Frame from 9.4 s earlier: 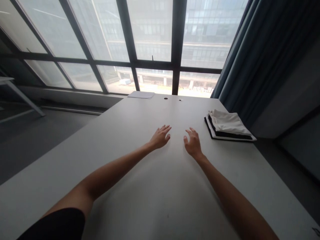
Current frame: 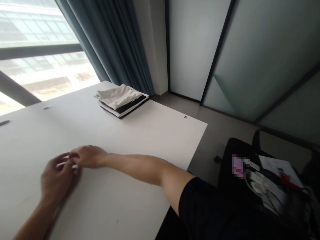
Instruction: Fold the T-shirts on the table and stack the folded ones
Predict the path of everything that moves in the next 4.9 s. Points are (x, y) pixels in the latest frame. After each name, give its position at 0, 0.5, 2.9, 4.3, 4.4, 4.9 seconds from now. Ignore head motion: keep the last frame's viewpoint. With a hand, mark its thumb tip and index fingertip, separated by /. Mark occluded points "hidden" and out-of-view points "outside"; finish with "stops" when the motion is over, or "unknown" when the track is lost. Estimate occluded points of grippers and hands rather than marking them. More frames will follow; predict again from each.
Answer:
left hand: (73, 159)/(72, 155) (88, 175)/(86, 162) (86, 171)/(87, 158) (70, 180)/(65, 168) (70, 180)/(65, 168) (70, 179)/(70, 166)
right hand: (70, 161)/(68, 161) (84, 161)/(80, 159) (78, 159)/(80, 159) (74, 168)/(76, 158) stops

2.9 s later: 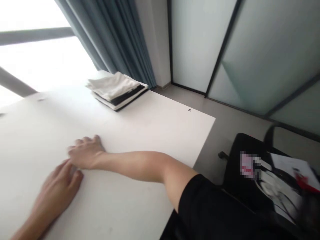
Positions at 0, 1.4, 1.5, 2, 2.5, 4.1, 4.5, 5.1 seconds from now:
white T-shirt: (113, 86) (113, 86) (113, 86) (113, 86) (113, 86) (109, 92) (110, 92) (19, 195)
left hand: (79, 170)/(80, 156) (61, 180)/(57, 167) (61, 180)/(56, 167) (62, 179)/(61, 164) unknown
right hand: (70, 157)/(73, 157) (66, 167)/(69, 155) (66, 167)/(69, 155) (68, 166)/(70, 155) (98, 123)/(101, 118) (99, 92)/(104, 90) (109, 92)/(113, 93) outside/(5, 164)

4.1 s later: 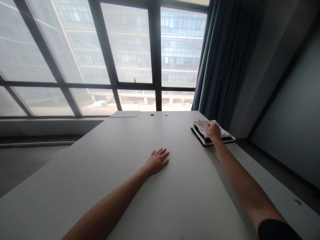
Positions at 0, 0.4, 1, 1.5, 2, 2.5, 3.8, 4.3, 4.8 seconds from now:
white T-shirt: (209, 128) (207, 128) (155, 154) (144, 153) (122, 163) (110, 138) (112, 140) stops
left hand: (168, 161)/(169, 153) (168, 163)/(170, 154) (134, 142)/(135, 134) (139, 147)/(139, 149) (120, 153)/(119, 149) (112, 125)/(110, 125) unknown
right hand: (207, 127)/(208, 126) (210, 129)/(210, 130) (167, 139)/(166, 140) (182, 152)/(178, 152) (180, 154)/(177, 155) stops

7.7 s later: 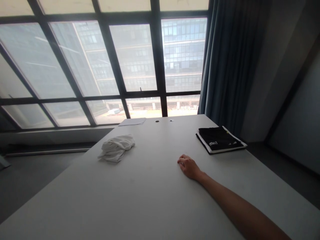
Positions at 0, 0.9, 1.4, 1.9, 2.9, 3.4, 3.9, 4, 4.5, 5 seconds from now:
black T-shirt with white and yellow print: (219, 138) (219, 138) (219, 138) (219, 138) (169, 162) (164, 155) (119, 141) (119, 149) stops
right hand: (181, 164)/(178, 164) (181, 164)/(177, 165) (180, 164)/(177, 164) (200, 141)/(196, 138) (176, 144)/(174, 143) (174, 153)/(174, 155) stops

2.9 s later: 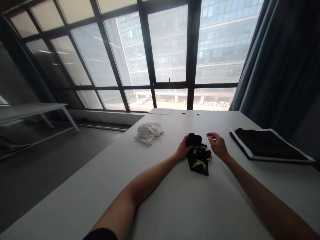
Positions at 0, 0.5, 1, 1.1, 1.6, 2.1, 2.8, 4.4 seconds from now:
black T-shirt with white and yellow print: (198, 154) (193, 146) (155, 125) (154, 132) (151, 132) stops
plain black T-shirt: (267, 143) (267, 143) (267, 143) (267, 143) (267, 143) (267, 143) (266, 140) (205, 150)
left hand: (195, 146)/(192, 136) (183, 133)/(186, 133) (148, 119)/(142, 114) (146, 120)/(136, 113) (156, 134)/(156, 128) (196, 158)/(201, 154) (195, 155)/(199, 152) (173, 156)/(173, 144)
right hand: (209, 137)/(206, 136) (205, 147)/(203, 148) (205, 149)/(202, 149) (205, 149)/(203, 149) (205, 150)/(203, 150) (205, 149)/(202, 149) (258, 143)/(257, 142) (196, 144)/(194, 145)

